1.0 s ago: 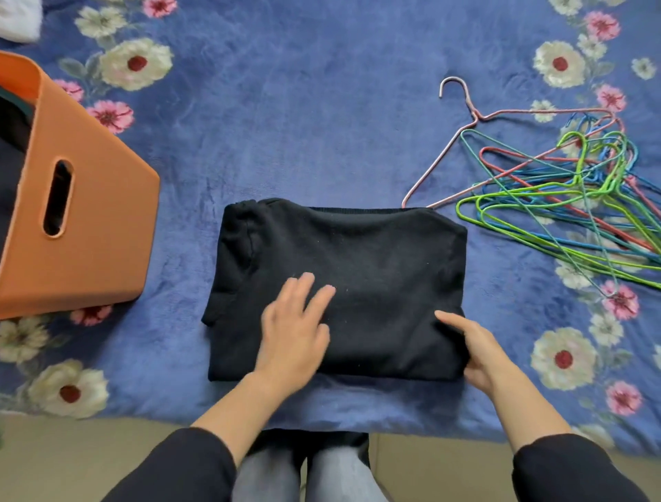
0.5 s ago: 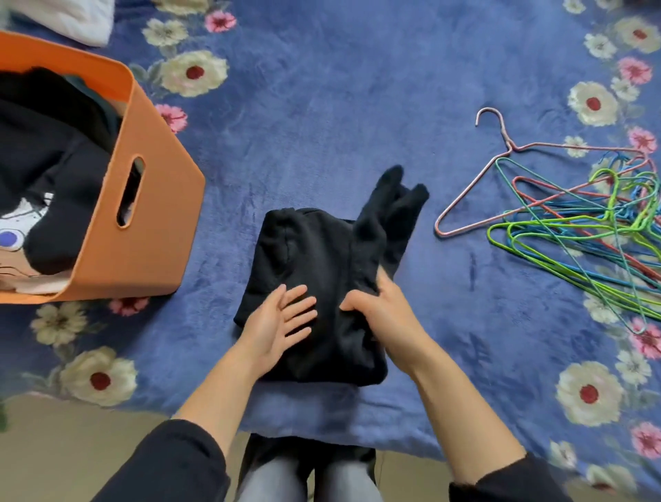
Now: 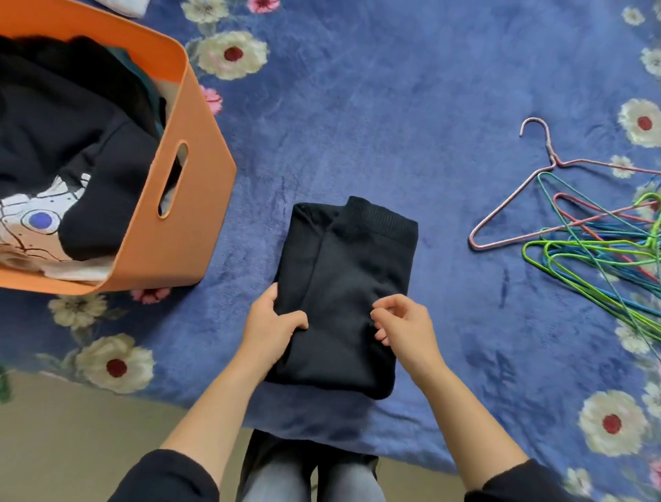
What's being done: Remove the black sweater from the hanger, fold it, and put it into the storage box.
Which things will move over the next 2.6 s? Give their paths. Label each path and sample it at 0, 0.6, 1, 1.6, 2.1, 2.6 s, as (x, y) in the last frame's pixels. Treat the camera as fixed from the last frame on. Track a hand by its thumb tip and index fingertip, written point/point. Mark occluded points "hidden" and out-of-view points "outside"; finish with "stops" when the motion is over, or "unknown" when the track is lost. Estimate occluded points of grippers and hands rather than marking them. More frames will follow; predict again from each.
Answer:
black sweater: (341, 298) (351, 294) (331, 286) (352, 335) (247, 304) outside
left hand: (305, 321)/(306, 294) (277, 323)/(287, 299) (266, 276)/(249, 284) (278, 322)/(273, 317) (7, 257)/(28, 205) outside
right hand: (375, 314)/(372, 310) (393, 316)/(377, 297) (412, 294)/(417, 304) (413, 328)/(412, 324) (427, 301)/(398, 286) outside

